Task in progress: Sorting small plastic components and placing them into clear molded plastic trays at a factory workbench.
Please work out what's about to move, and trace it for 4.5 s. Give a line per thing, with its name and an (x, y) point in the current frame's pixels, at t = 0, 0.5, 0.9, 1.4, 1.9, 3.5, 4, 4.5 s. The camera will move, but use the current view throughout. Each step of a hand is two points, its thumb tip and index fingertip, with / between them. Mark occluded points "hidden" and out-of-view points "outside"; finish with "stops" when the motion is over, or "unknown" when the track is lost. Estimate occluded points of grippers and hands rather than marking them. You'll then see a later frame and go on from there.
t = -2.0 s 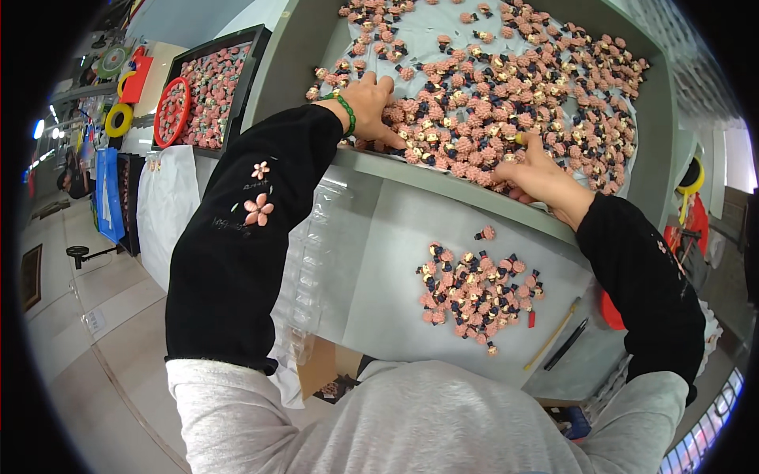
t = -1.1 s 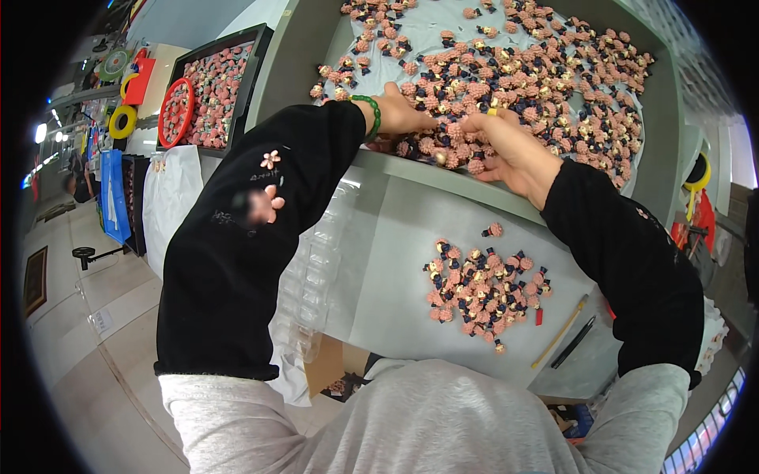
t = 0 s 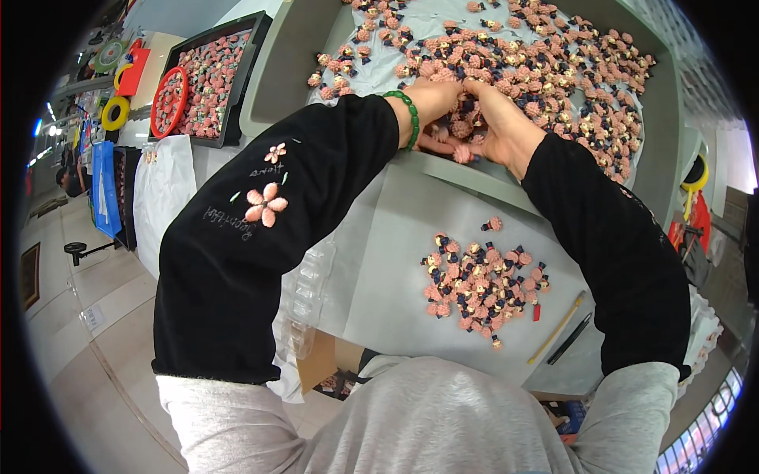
handful of pink figurines: (463, 122) (549, 172) (503, 355) (474, 386) (447, 374) hidden hidden hidden
pink and navy figurine: hidden hidden hidden hidden hidden hidden (396, 398) (417, 395)
left hand: (467, 86)/(460, 95) (571, 117)/(557, 83) (506, 374)/(514, 354) (468, 393)/(472, 397) (446, 376)/(439, 372) (346, 425)/(345, 431) (396, 396)/(394, 400) (419, 399)/(419, 393)
right hand: (467, 79)/(451, 95) (567, 104)/(549, 105) (529, 367)/(521, 353) (487, 383)/(499, 376) (454, 380)/(472, 378) unknown

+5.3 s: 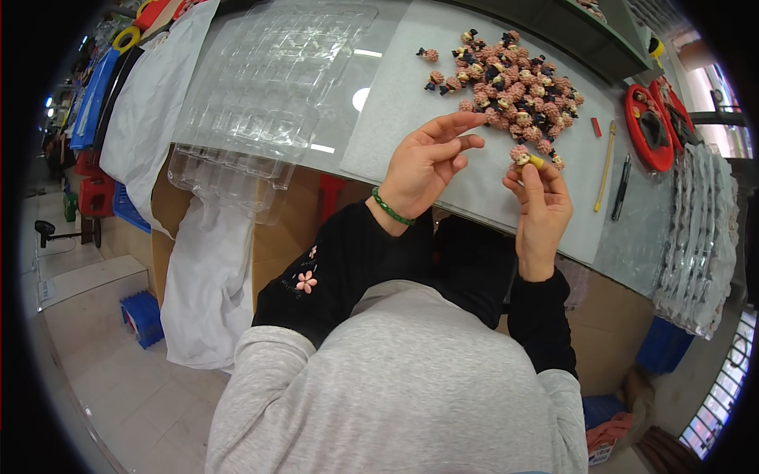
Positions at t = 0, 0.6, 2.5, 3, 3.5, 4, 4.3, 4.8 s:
pink and navy figurine: (519, 155) (496, 159) (500, 155) (490, 156) (497, 173) (489, 152) (501, 161) (502, 159)
thin wooden brush with yellow end: (606, 166) (606, 166) (606, 148) (608, 204) (585, 154) (568, 199) (600, 169) (599, 171)
small red and gray block: (596, 127) (596, 127) (596, 127) (596, 127) (596, 127) (596, 127) (596, 127) (602, 110)
left hand: (460, 140)/(473, 115) (470, 149)/(482, 119) (492, 141)/(501, 134) (480, 147)/(490, 140) (483, 159)/(497, 151) (482, 141)/(494, 135) (491, 145)/(502, 143) (493, 143)/(503, 143)
right hand: (530, 168)/(530, 158) (506, 174)/(506, 162) (617, 139)/(624, 129) (628, 160)/(635, 138) (544, 150)/(527, 151) (579, 154)/(582, 146) (614, 148)/(613, 134) (600, 112)/(604, 104)

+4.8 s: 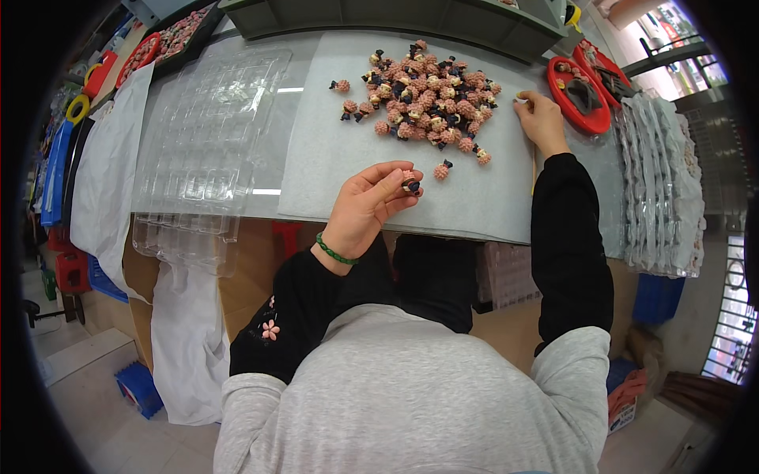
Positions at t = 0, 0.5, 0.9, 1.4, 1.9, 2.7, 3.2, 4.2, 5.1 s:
pink and navy figurine: (410, 182) (396, 182) (399, 192) (383, 193) (391, 194) (329, 273) (284, 289) (254, 294) (218, 345)
pink and navy figurine: (483, 155) (483, 155) (460, 150) (426, 187) (433, 191) (371, 260) (310, 256) (278, 266) (236, 318)
small red and gray block: (519, 101) (503, 98) stops
large white paper sheet: (187, 341) (187, 341) (187, 341) (187, 341) (187, 341) (187, 341) (187, 341) (175, 355) (111, 386)
left hand: (396, 170)/(410, 166) (386, 171)/(399, 165) (422, 191)/(426, 171) (407, 201)/(409, 179) (396, 192)/(404, 165) (339, 288)/(335, 246) (126, 341)/(123, 337) (156, 347)/(160, 342) (107, 453)/(95, 426)
right hand: (519, 103)/(521, 93) (490, 117)/(496, 102) (459, 168)/(457, 159) (429, 200)/(436, 175) (444, 191)/(438, 172) (340, 286)/(327, 256) (287, 298)/(276, 272) (259, 305)/(247, 280) (226, 352)/(208, 333)

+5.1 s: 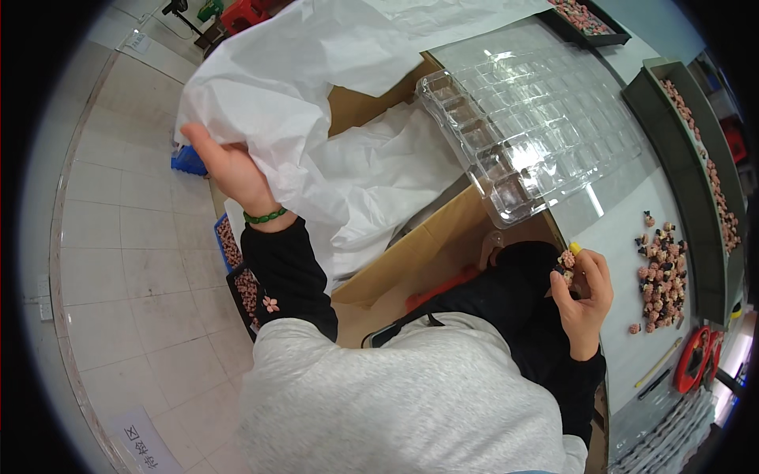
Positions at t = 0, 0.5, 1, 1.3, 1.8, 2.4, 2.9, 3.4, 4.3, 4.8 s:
pink and navy figurine: (566, 263) (681, 239) (672, 164) (665, 168) (663, 173) (653, 139) (592, 66) (608, 51) hidden hidden
pink and navy figurine: (568, 257) (684, 233) (672, 161) (665, 165) (663, 176) (651, 140) (590, 67) (607, 52) hidden hidden
large white paper sheet: (285, 101) (554, 48) (615, 133) (600, 140) (653, 143) (653, 143) (653, 143) (656, 143) (638, 144) (630, 161)
left hand: (189, 127)/(221, 89) (662, 140)/(656, 126) (639, 156)/(654, 129) (587, 112)/(588, 88) (665, 159)/(662, 152) (659, 152)/(657, 137) (600, 76)/(594, 58) (614, 60)/(610, 44) (627, 70)/(611, 47) (629, 67)/(621, 44)
right hand: (560, 274)/(575, 249) (665, 252)/(689, 222) (668, 167)/(670, 156) (659, 169)/(667, 161) (658, 172)/(680, 163) (662, 179)/(686, 171) (666, 199)/(671, 189) (664, 199)/(666, 194) (665, 200)/(670, 193) (675, 289)/(682, 282)

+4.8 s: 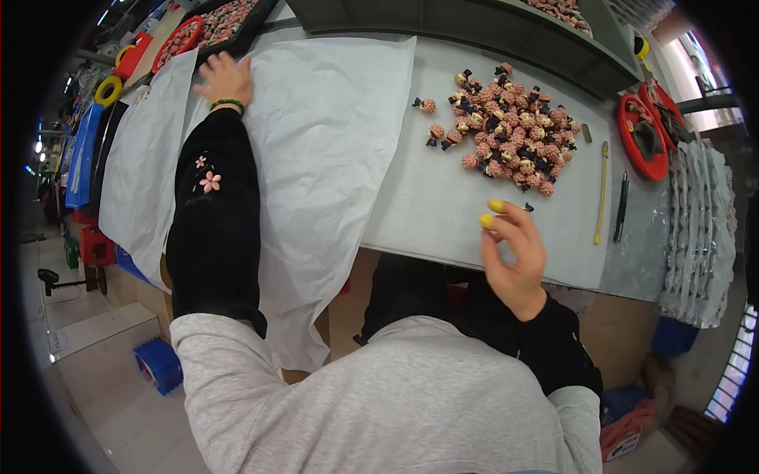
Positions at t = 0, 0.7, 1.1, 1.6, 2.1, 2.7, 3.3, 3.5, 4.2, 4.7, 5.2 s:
pink and navy figurine: (425, 105) (536, 155) (537, 225) (501, 213) (509, 235) (507, 227) (514, 244) (500, 276) (232, 72) (239, 74) (246, 77)
pink and navy figurine: (525, 210) (525, 210) (526, 214) (528, 220) (530, 237) (529, 230) (520, 234) (512, 271) (236, 72) (244, 73) (251, 75)
left hand: (249, 60)/(225, 52) (565, 182)/(564, 165) (548, 240)/(554, 216) (517, 217)/(523, 201) (549, 251)/(550, 239) (532, 241)/(536, 227) (535, 263)/(540, 229) (519, 303)/(525, 265) (242, 71)/(228, 61) (272, 60)/(241, 58) (425, 56)/(430, 41)
right hand: (489, 234)/(489, 221) (556, 271)/(564, 253) (549, 254)/(570, 234) (542, 237)/(557, 220) (566, 234)/(538, 230) (548, 253)/(563, 234) (541, 250)/(541, 238) (548, 263)/(538, 249) (517, 253)/(517, 248) (522, 227)/(525, 221) (531, 238)/(535, 231)

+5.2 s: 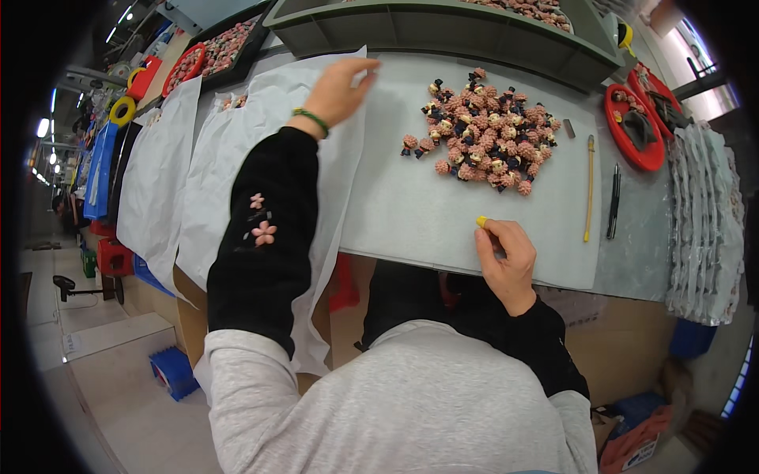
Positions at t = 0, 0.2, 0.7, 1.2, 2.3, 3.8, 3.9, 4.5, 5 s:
pink and navy figurine: (435, 88) (432, 90) (487, 199) (494, 210) (467, 211) (488, 219) (485, 222) (302, 20) (253, 97)
left hand: (373, 76)/(378, 61) (437, 91)/(436, 74) (494, 202)/(498, 191) (488, 213)/(499, 200) (484, 220)/(492, 205) (492, 237)/(497, 206) (491, 241)/(495, 209) (283, 29)/(280, 10) (254, 99)/(246, 93)
right hand: (482, 232)/(485, 225) (483, 242)/(488, 233) (509, 235)/(520, 214) (499, 235)/(517, 215) (500, 226)/(494, 213) (503, 228)/(504, 217) (502, 230)/(502, 219) (507, 248)/(501, 234) (496, 233)/(491, 221)

